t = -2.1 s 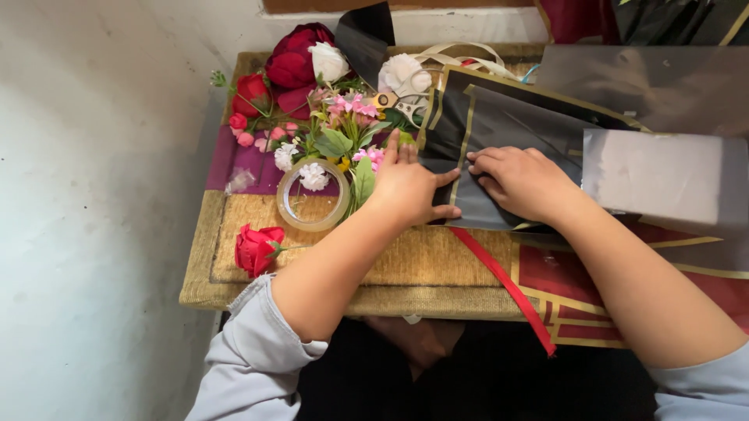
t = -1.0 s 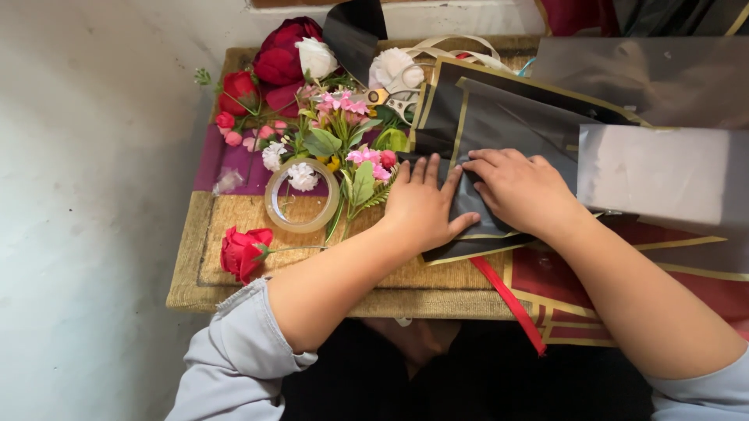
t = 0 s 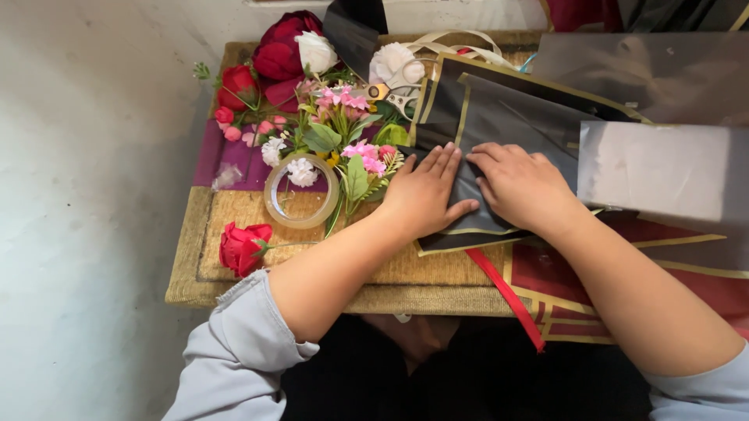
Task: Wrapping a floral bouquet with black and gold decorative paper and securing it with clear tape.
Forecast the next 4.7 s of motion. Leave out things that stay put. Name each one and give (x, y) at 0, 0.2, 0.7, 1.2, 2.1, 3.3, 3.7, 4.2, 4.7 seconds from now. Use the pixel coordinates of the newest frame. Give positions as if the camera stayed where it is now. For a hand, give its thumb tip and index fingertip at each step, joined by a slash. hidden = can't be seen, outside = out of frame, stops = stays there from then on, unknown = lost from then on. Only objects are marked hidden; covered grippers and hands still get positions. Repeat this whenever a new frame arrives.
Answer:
black and gold paper bouquet wrap: (545, 145) (545, 144) (547, 146) (540, 142) (539, 142) (521, 130) (527, 165) (548, 138) (562, 151)
left hand: (476, 205)/(455, 151) (476, 207)/(447, 153) (477, 210)/(443, 151) (477, 214)/(469, 156) (469, 212)/(432, 151) (445, 174)/(441, 188) (439, 133)/(435, 139) (432, 155)/(425, 151) (453, 107)/(453, 48)
right hand: (483, 183)/(479, 163) (491, 184)/(493, 169) (492, 178)/(500, 168) (485, 181)/(481, 166) (470, 190)/(460, 169) (480, 170)/(473, 155) (482, 133)/(473, 121) (594, 166)/(612, 116) (643, 150)/(636, 122)

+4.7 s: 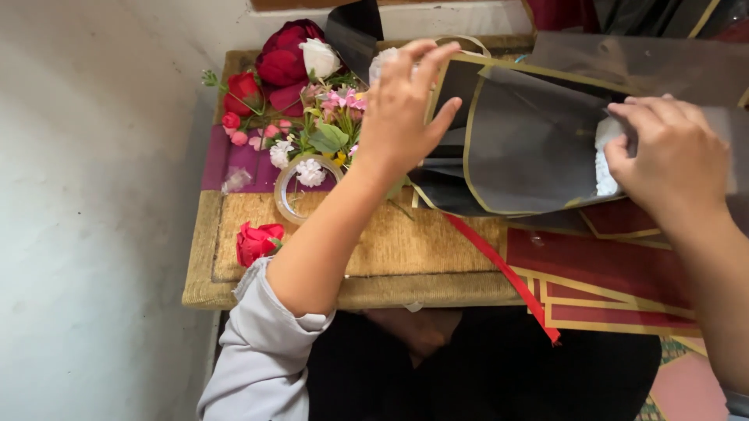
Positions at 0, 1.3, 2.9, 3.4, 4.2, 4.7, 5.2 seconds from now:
black and gold paper bouquet wrap: (556, 140) (535, 118) (554, 87) (558, 85) (512, 105) (540, 163) (527, 161)
left hand: (453, 101)/(452, 44) (448, 88)/(441, 68) (443, 87)/(429, 30) (439, 97)/(429, 31) (356, 47)/(376, 29) (482, 145)/(479, 71) (476, 200)/(504, 124)
right hand: (632, 136)/(624, 110) (601, 48)/(589, 43) (689, 2)/(696, 20) unknown

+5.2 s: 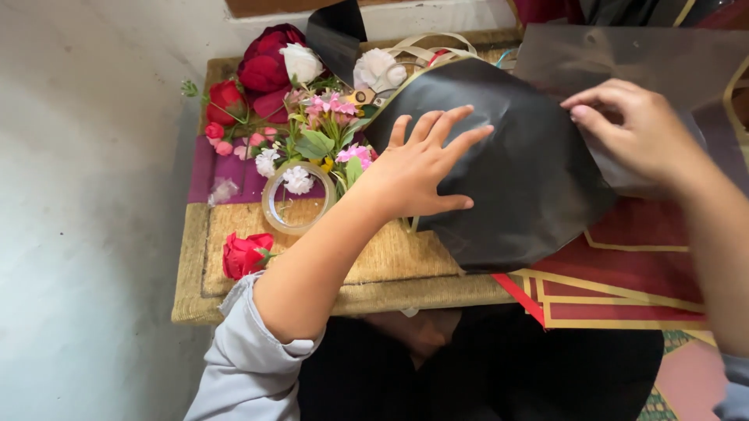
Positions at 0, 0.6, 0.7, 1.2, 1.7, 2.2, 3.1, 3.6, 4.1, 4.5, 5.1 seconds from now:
black and gold paper bouquet wrap: (509, 164) (505, 150) (505, 141) (526, 133) (552, 85) (483, 116) (461, 125) (459, 112) (460, 107) (478, 81) (467, 108)
left hand: (460, 204)/(485, 128) (515, 223)/(550, 189) (508, 213)/(547, 182) (526, 175)/(568, 151) (540, 117)/(610, 32) (523, 137)/(519, 89) (507, 143)/(506, 126) (520, 162)/(522, 151) (512, 172)/(533, 135) (488, 157)/(530, 122) (537, 187)/(555, 181)
right hand: (580, 115)/(570, 109) (588, 207)/(571, 162) (600, 219)/(573, 158) (597, 188)/(579, 131) (651, 141)/(636, 61) (565, 101)/(535, 89) (538, 119)/(539, 100) (522, 129)/(515, 91) (495, 56)/(487, 50) (601, 42)/(615, 34) (566, 142)/(577, 134)

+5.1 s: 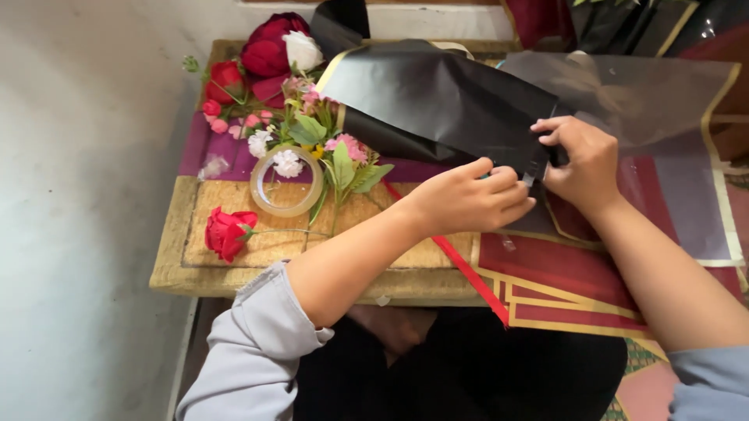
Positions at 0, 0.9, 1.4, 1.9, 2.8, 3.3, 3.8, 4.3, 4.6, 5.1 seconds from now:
black and gold paper bouquet wrap: (451, 111) (445, 104) (456, 92) (454, 88) (451, 92) (455, 59) (456, 54) (457, 49) (460, 54) (503, 50)
left hand: (508, 191)/(525, 186) (499, 153)/(498, 152) (478, 154)/(479, 151) (480, 150)/(489, 137) (502, 144)/(525, 116) (469, 136)/(503, 107) (487, 133)/(506, 113) (496, 130)/(505, 124) (413, 89)/(425, 74) (493, 111)/(532, 87)
right hand: (542, 152)/(552, 145) (567, 130)/(548, 130) (526, 163)/(525, 153) (517, 163)/(523, 138) (561, 170)/(562, 92) (535, 138)/(546, 92) (532, 132)/(528, 113) (535, 140)/(537, 109) (533, 138)/(538, 109) (562, 131)/(582, 95)

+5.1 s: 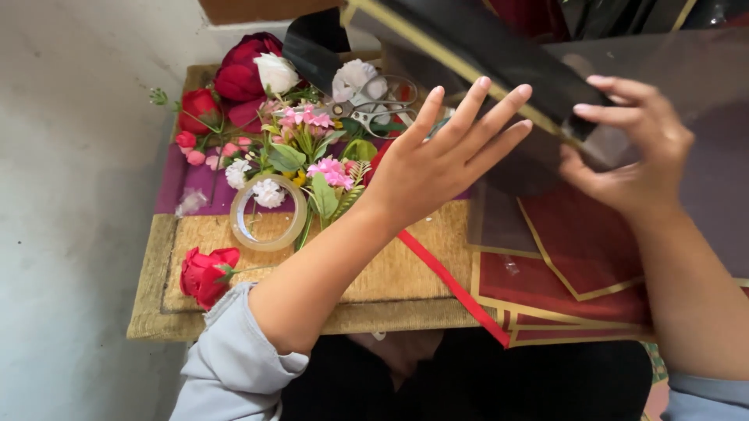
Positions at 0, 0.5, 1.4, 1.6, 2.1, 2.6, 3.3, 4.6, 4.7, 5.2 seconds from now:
black and gold paper bouquet wrap: (491, 64) (474, 61) (425, 115) (425, 115) (421, 122) (418, 125) (419, 128) (424, 129) (422, 130) (412, 119)
small piece of clear tape: hidden hidden hidden hidden (527, 144) (529, 144) (538, 142) (554, 147) (548, 146) (553, 140)
left hand: (485, 135)/(527, 108) (514, 174)/(552, 165) (486, 155)/(506, 129) (486, 154)/(503, 131) (485, 154)/(503, 130) (481, 154)/(500, 133) (482, 156)/(500, 140) (475, 139)/(468, 121) (468, 126)/(462, 121) (464, 142)/(460, 132)
right hand: (567, 148)/(586, 110) (581, 141)/(614, 102) (532, 158)/(535, 153) (526, 157)/(529, 155) (534, 146)/(540, 146) (546, 144)/(550, 143) (564, 138)/(569, 138) (568, 150)/(583, 147) (562, 144)/(574, 143) (569, 137)/(577, 134)

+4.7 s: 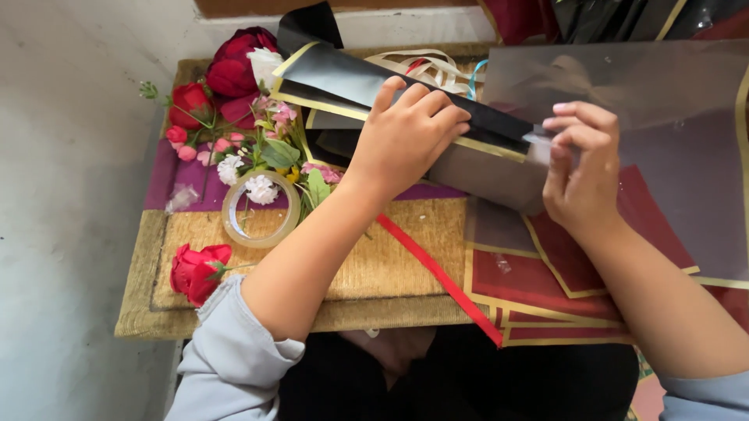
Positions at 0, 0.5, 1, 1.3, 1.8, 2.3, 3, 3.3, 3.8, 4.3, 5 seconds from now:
black and gold paper bouquet wrap: (415, 123) (406, 112) (405, 125) (396, 124) (373, 134) (373, 134) (373, 134) (413, 128) (425, 131) (413, 111) (415, 131)
small piece of clear tape: (538, 139) (543, 133) (552, 126) (522, 142) (347, 142) hidden hidden hidden hidden hidden hidden
left hand: (461, 119)/(455, 114) (456, 134)/(452, 125) (485, 171)/(470, 166) (473, 165)/(463, 165) (341, 156)/(329, 150) (158, 205)/(160, 213) (286, 130)/(292, 139) (447, 159)/(475, 115) (436, 177)/(507, 112) (423, 132)/(467, 89) (424, 182)/(416, 169)
right hand: (552, 137)/(563, 136) (558, 131)/(566, 128) (573, 122)/(591, 116) (541, 135)/(550, 128) (374, 143)/(372, 132) (207, 211)/(199, 202) (341, 140)/(327, 131) (503, 154)/(503, 117) (505, 182)/(510, 121) (491, 181)/(494, 108) (460, 190)/(449, 177)

